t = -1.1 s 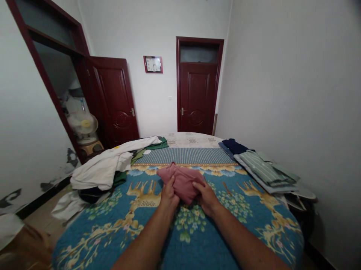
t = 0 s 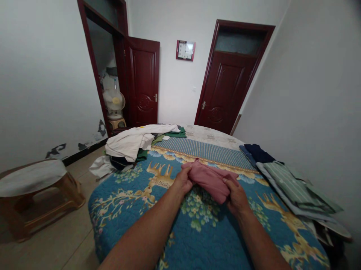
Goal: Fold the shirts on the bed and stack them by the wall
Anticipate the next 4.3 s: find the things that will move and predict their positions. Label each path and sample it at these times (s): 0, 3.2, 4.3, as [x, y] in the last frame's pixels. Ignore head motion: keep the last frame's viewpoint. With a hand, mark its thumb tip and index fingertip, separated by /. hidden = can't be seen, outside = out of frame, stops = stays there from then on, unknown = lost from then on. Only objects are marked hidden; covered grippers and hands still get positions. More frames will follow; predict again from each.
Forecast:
pink shirt: [210, 181] [261, 154] [261, 154]
left hand: [193, 165]/[193, 164] [188, 167]/[188, 164] [135, 152]/[141, 153]
right hand: [222, 178]/[223, 174] [234, 174]/[235, 170] [202, 182]/[204, 177]

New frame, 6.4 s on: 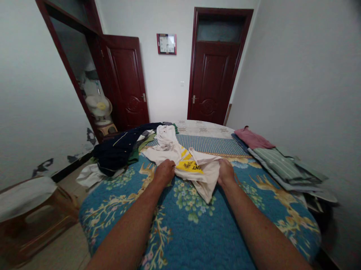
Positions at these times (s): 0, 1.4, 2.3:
white T-shirt with yellow print: [182, 160] [177, 156] [170, 161]
left hand: [171, 168]/[175, 167] [209, 182]/[209, 172] [203, 184]/[206, 183]
right hand: [217, 159]/[216, 159] [217, 153]/[214, 146] [197, 166]/[196, 162]

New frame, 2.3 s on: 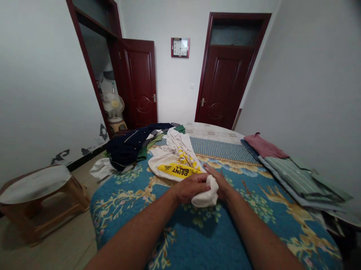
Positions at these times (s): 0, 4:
white T-shirt with yellow print: [179, 161] [193, 162]
left hand: [212, 188]/[214, 187] [157, 152]/[156, 148]
right hand: [205, 169]/[204, 165] [264, 168]/[264, 168]

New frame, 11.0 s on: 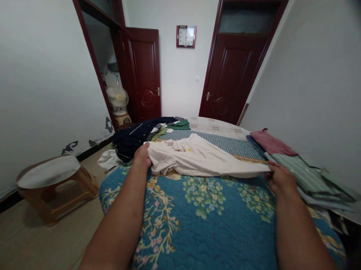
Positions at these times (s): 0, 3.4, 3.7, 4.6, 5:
left hand: [150, 143]/[152, 140] [154, 163]/[152, 155] [159, 171]/[150, 154] unknown
right hand: [269, 167]/[271, 163] [282, 182]/[277, 179] [280, 183]/[275, 181] [279, 189]/[277, 190] [281, 189]/[279, 189]

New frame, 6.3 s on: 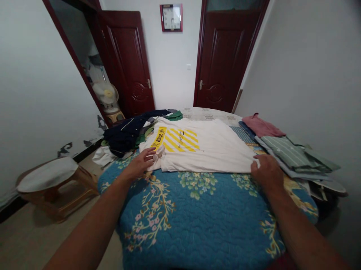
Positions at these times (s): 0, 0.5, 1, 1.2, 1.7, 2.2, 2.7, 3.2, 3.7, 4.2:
white T-shirt with yellow print: [200, 146] [199, 146] [198, 147] [198, 147] [198, 147] [198, 148] [196, 148] [195, 149] [190, 149] [190, 147]
left hand: [156, 161]/[156, 149] [159, 155]/[156, 147] [154, 154]/[155, 149] [154, 154]/[154, 149] [156, 157]/[155, 151] [143, 159]/[144, 157] [135, 156]/[136, 150] [138, 153]/[136, 153] [137, 152]/[135, 150] [181, 152]/[182, 145]
right hand: [253, 163]/[253, 159] [175, 176]/[174, 172] [171, 169]/[172, 166] [173, 164]/[172, 165] [178, 157]/[178, 157] [177, 169]/[174, 168] [174, 176]/[171, 175] [173, 184]/[165, 182] [197, 153]/[195, 148] [200, 154]/[202, 147]

